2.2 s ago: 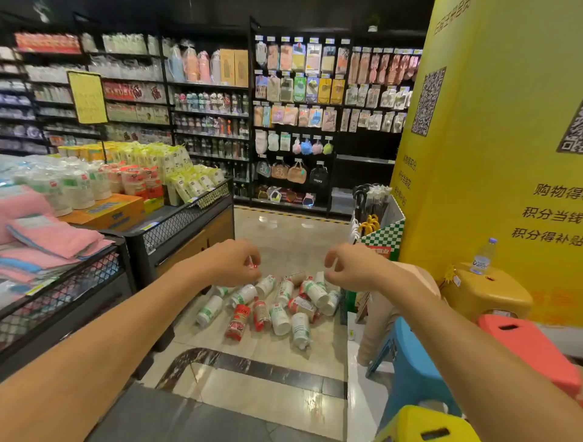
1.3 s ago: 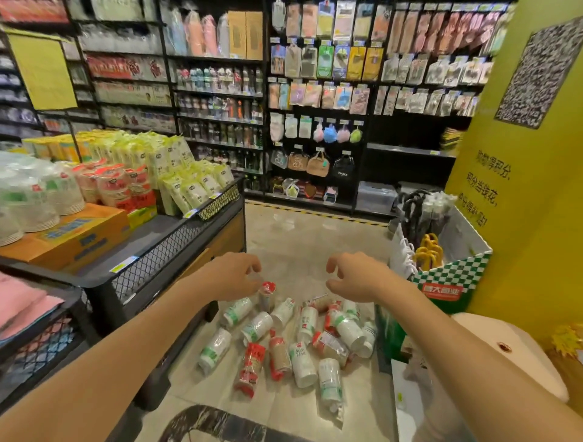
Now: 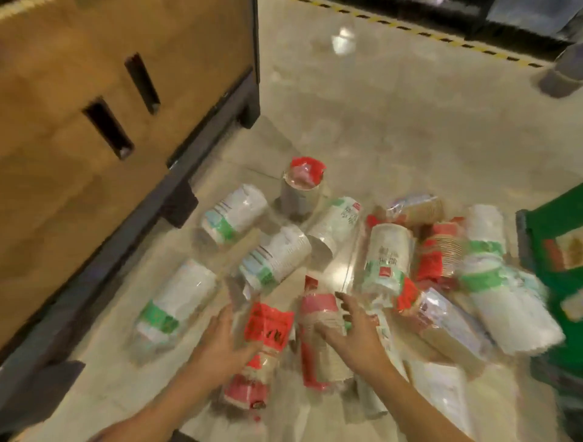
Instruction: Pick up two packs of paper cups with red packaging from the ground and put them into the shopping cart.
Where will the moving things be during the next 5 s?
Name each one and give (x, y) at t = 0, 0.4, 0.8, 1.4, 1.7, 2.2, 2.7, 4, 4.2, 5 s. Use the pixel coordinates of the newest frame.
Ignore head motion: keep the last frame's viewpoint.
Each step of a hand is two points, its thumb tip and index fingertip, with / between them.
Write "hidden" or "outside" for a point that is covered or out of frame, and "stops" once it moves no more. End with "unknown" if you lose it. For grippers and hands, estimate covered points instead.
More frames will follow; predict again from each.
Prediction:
red pack of brown paper cups: (258, 355) (272, 351) (239, 331) hidden hidden hidden hidden hidden hidden hidden
red pack of brown paper cups: (322, 335) (317, 335) (318, 320) hidden hidden hidden hidden hidden hidden hidden
left hand: (269, 347)/(238, 304) (287, 353)/(264, 323) (261, 332)/(215, 292) unknown
right hand: (312, 327)/(334, 295) (296, 316)/(329, 297) (302, 308)/(331, 274) unknown

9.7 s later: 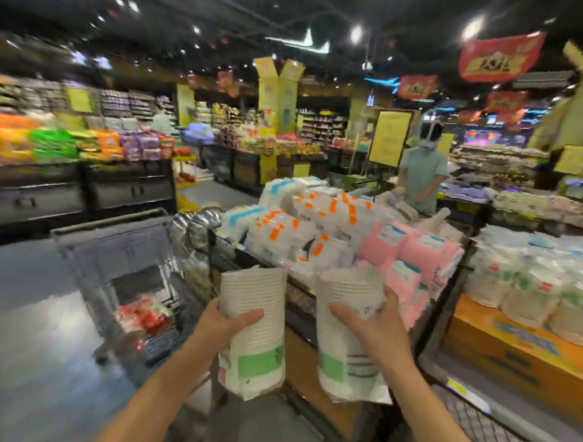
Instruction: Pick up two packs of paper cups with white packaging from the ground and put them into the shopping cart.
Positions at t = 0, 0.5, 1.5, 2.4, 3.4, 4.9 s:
white and green pack of paper cups: (252, 332) (119, 289) (117, 261) (136, 305) hidden hidden
white and green pack of paper cups: (351, 334) (186, 265) (159, 240) (172, 300) stops
left hand: (270, 317)/(250, 305) (128, 272)/(115, 268) (119, 248)/(100, 256) (133, 288)/(121, 303) (199, 199)/(203, 195) outside
right hand: (337, 309)/(377, 284) (174, 253)/(210, 234) (148, 235)/(172, 230) (162, 295)/(180, 289) (203, 204)/(217, 204) unknown

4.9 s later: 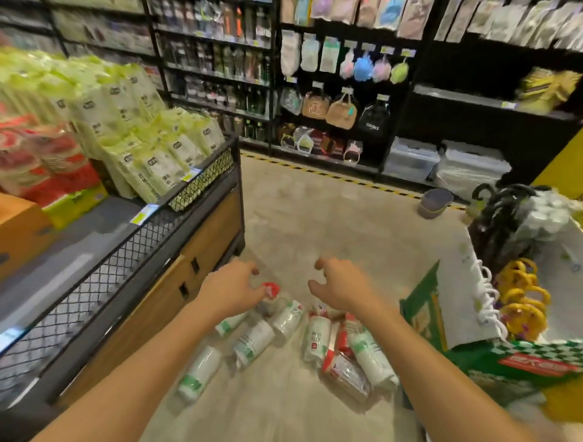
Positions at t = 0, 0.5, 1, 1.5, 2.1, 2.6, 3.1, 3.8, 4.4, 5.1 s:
white and green pack of paper cups: (200, 374) (200, 374) (203, 363) (202, 334) (115, 228) outside hidden hidden hidden hidden
white and green pack of paper cups: (253, 343) (253, 343) (253, 338) (245, 309) (181, 207) outside hidden hidden hidden hidden
left hand: (268, 285)/(258, 267) (213, 298)/(209, 295) (220, 358)/(199, 351) (215, 322)/(193, 317) (127, 217)/(97, 215) outside unknown
right hand: (307, 279)/(316, 266) (252, 298)/(262, 300) (241, 333)/(262, 344) (235, 312)/(253, 304) (174, 226)/(192, 198) outside unknown

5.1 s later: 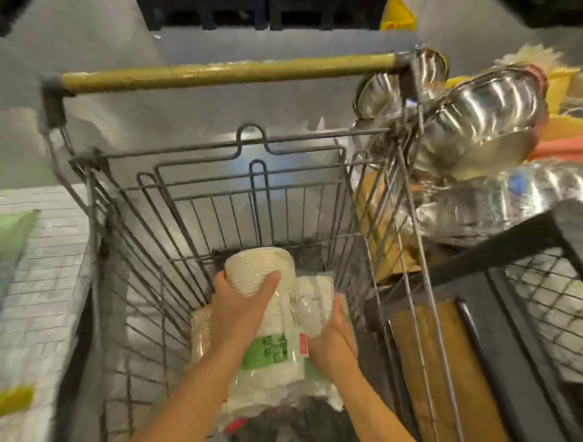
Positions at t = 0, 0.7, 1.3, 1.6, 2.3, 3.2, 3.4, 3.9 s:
white and green pack of paper cups: (265, 315) (263, 332) stops

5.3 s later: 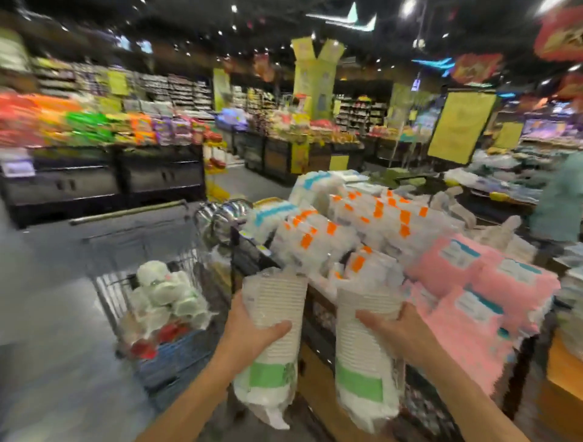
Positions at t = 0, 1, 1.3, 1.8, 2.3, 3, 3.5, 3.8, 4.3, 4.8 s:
white and green pack of paper cups: (270, 344) (152, 307) (154, 321) (155, 362) (152, 309) hidden hidden hidden hidden hidden
white and green pack of paper cups: (368, 355) (195, 280) (186, 302) (184, 342) (176, 301) hidden hidden hidden hidden hidden
left hand: (294, 325)/(257, 291) (165, 286)/(129, 294) (171, 309)/(138, 311) (167, 340)/(130, 359) (170, 296)/(160, 296) (262, 232)/(270, 225) outside unknown
right hand: (361, 317)/(376, 314) (183, 268)/(206, 270) (175, 299)/(201, 302) (166, 331)/(198, 328) (179, 289)/(197, 284) (274, 239)/(289, 238) outside unknown

